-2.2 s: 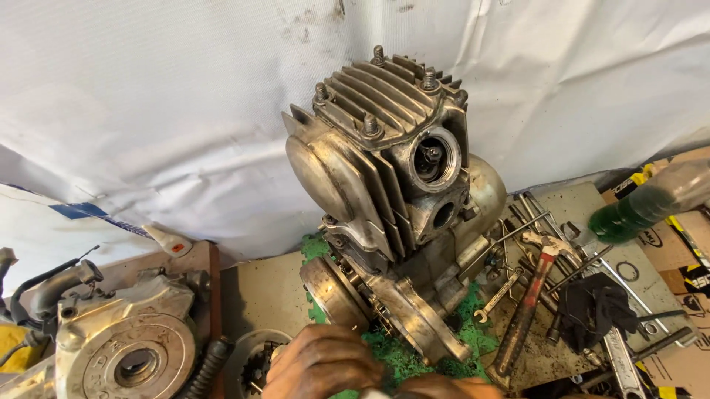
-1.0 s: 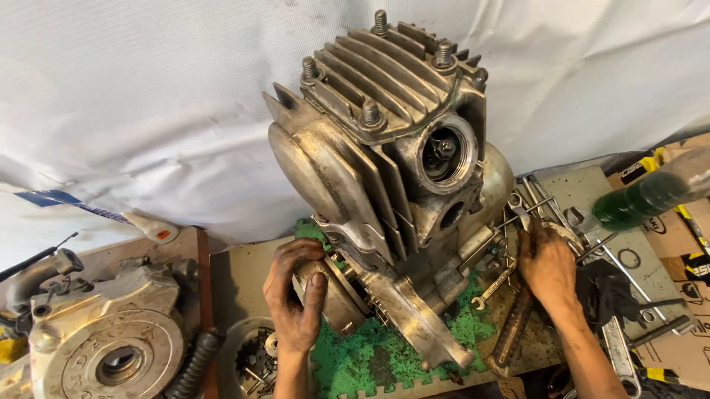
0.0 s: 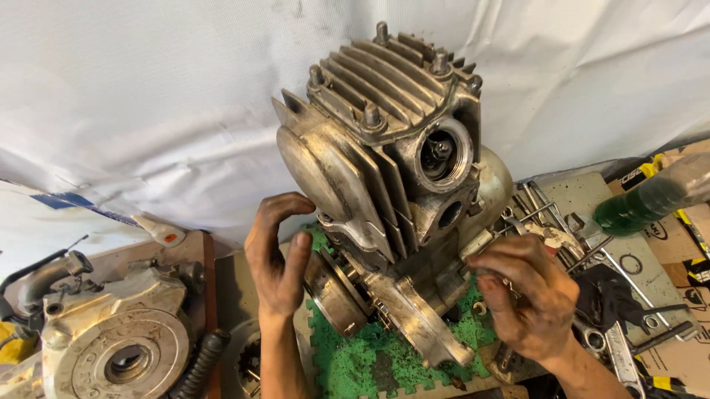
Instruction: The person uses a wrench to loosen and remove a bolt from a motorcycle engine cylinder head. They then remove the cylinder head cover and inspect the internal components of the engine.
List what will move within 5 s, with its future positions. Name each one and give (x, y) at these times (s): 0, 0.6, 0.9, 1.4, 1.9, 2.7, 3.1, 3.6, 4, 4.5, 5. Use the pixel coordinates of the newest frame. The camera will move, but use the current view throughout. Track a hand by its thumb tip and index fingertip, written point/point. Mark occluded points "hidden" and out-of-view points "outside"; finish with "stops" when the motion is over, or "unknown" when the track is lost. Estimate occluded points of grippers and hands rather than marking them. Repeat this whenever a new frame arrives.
motorcycle engine with finned cylinder head: (388, 191) (388, 191) (375, 183) (359, 174) (353, 179) (356, 196) (373, 218) (398, 241) (423, 275) (445, 323) (421, 314)
left hand: (309, 234)/(310, 209) (308, 169)/(276, 61) (311, 179)/(335, 37) (286, 189)/(353, 69) (279, 205)/(357, 76) (288, 233)/(354, 98) (320, 280)/(366, 131) (363, 325)/(390, 167) outside/(419, 245) outside/(454, 349) outside/(303, 331)
right hand: (480, 272)/(476, 256) (340, 228)/(434, 65) (330, 225)/(363, 68) (346, 190)/(359, 69) (339, 209)/(355, 78) (330, 232)/(355, 101) (358, 270)/(384, 144) (396, 311)/(425, 188) outside/(457, 277) outside/(499, 354) outside/(471, 282)

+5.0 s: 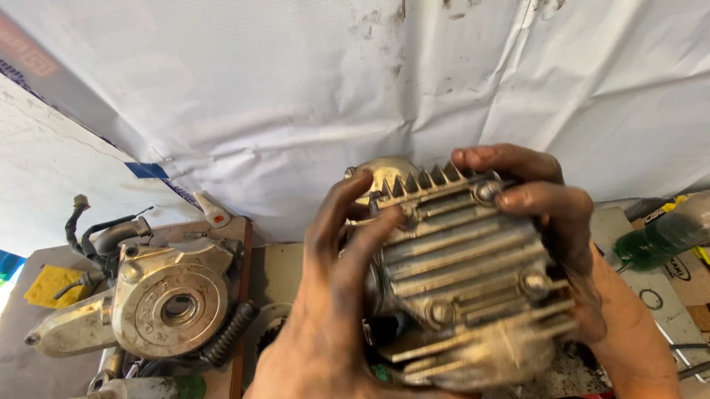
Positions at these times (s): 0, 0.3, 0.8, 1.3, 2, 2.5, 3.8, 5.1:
motorcycle engine with finned cylinder head: (460, 272) (454, 282) (442, 311) (436, 308) (456, 262) (454, 213) (431, 191) (420, 180)
round hex-head valve cap: hidden (371, 315) (383, 351) (397, 393) (432, 324) (445, 247) (414, 197) (409, 200)
left hand: (456, 371)/(401, 220) (424, 344)/(384, 226) (398, 315)/(376, 292) (382, 321)/(361, 292) (495, 357)/(402, 228) (518, 275)/(419, 146) (453, 212)/(376, 97) (367, 153)/(361, 102)
right hand: (606, 340)/(510, 216) (598, 331)/(503, 221) (551, 306)/(480, 242) (480, 278)/(467, 242) (593, 177)/(444, 150) (565, 127)/(438, 113) (513, 93)/(445, 78) (502, 182)/(484, 122)

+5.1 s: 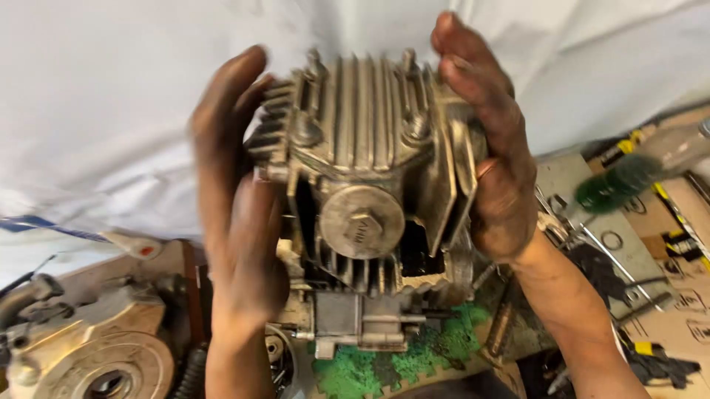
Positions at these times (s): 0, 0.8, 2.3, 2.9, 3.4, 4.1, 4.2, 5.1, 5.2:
17 mm offset ring wrench: (655, 221) (655, 221) (590, 234) (588, 280) (571, 219) (542, 112) (538, 96) outside outside
round hex-head valve cap: (362, 225) (362, 225) (362, 225) (362, 225) (362, 225) (365, 208) (372, 208) (371, 221) (375, 240)
left hand: (273, 201)/(257, 101) (436, 353)/(407, 326) (585, 365)/(581, 304) (382, 306)/(352, 280) (376, 252)/(345, 195) (366, 261)/(345, 207) (357, 247)/(352, 200) (441, 108)/(506, 40) (397, 137)/(503, 88)
right hand: (484, 192)/(447, 105) (462, 275)/(477, 221) (576, 254)/(580, 243) (630, 273)/(625, 226) unknown

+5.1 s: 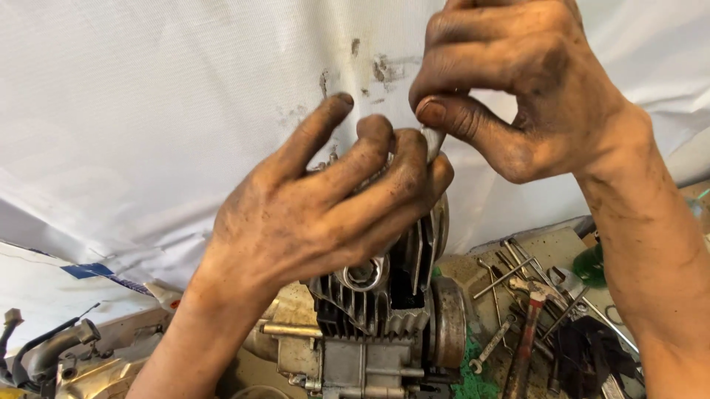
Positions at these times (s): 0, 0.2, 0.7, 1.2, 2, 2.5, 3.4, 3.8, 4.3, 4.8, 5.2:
17 mm offset ring wrench: (433, 135) (431, 163) (536, 183) (516, 363) (484, 311) (481, 280) (486, 331) (485, 255) (491, 168) (483, 338) (490, 316)
round hex-head valve cap: (361, 270) (363, 285) (365, 274) (365, 274) (362, 276) (348, 273) (374, 270) (358, 267) (344, 270) (344, 270) (355, 272)
left hand: (409, 196)/(443, 159) (381, 214)/(442, 187) (369, 319)/(385, 253) (379, 309)/(381, 244) (360, 308)/(369, 247) (344, 306)/(355, 245) (359, 306)/(392, 248) (367, 295)/(363, 246) (388, 301)/(343, 243) (352, 311)/(376, 245) (353, 305)/(371, 245)
right hand: (415, 117)/(427, 110) (413, 146)/(427, 137) (527, 228)/(521, 152) (607, 396)/(601, 351) (469, 338)/(461, 274) (448, 325)/(419, 254) (453, 348)/(455, 279) (451, 282)/(425, 234) (431, 274)/(398, 237) (459, 356)/(456, 292) (456, 334)/(459, 268)

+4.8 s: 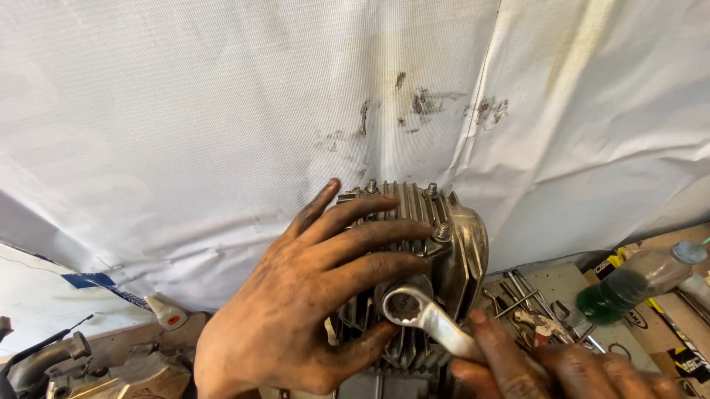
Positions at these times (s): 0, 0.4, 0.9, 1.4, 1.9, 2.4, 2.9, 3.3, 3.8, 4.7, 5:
17 mm offset ring wrench: (510, 366) (521, 344) (519, 260) (542, 339) (520, 361) (518, 282) (540, 348) (521, 348) (521, 270) (509, 377) (511, 364)
left hand: (395, 333)/(425, 267) (394, 326)/(417, 266) (406, 324)/(396, 251) (386, 333)/(422, 272) (390, 329)/(404, 219) (404, 355)/(376, 199) (402, 351)/(380, 204) (402, 353)/(383, 202) (400, 357)/(379, 205) (404, 349)/(386, 208) (404, 352)/(384, 207)
right hand: (484, 384)/(483, 317) (484, 361)/(489, 294) (469, 282)/(448, 243) (513, 373)/(505, 307) (489, 372)/(488, 305) (491, 301)/(465, 254) (514, 371)/(515, 316) (493, 362)/(501, 303) (481, 289)/(452, 250) (477, 386)/(483, 323) (460, 370)/(479, 304)

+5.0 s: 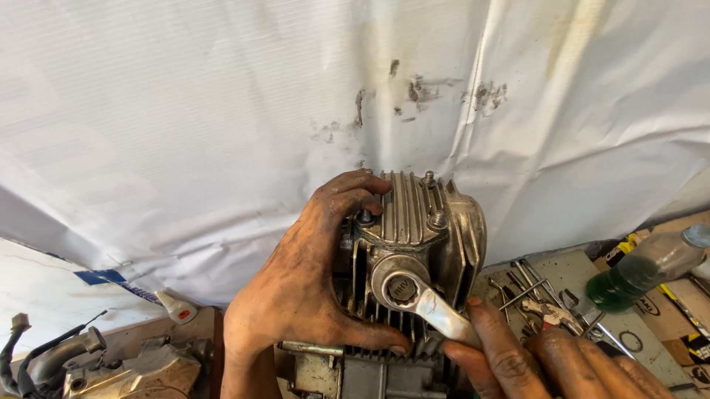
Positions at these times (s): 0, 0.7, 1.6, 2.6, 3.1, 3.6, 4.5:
17 mm offset ring wrench: (513, 352) (519, 208) (542, 339) (498, 371) (517, 283) (454, 166) (505, 354)
left hand: (402, 341)/(378, 197) (396, 341)/(373, 190) (397, 320)/(375, 196) (393, 319)/(373, 190) (393, 320)/(371, 195) (395, 324)/(372, 195) (391, 318)/(373, 203)
right hand: (461, 360)/(479, 293) (480, 280)/(439, 236) (508, 357)/(505, 292) (471, 364)/(490, 311) (499, 321)/(467, 262) (455, 264)/(418, 256) (481, 368)/(478, 298)

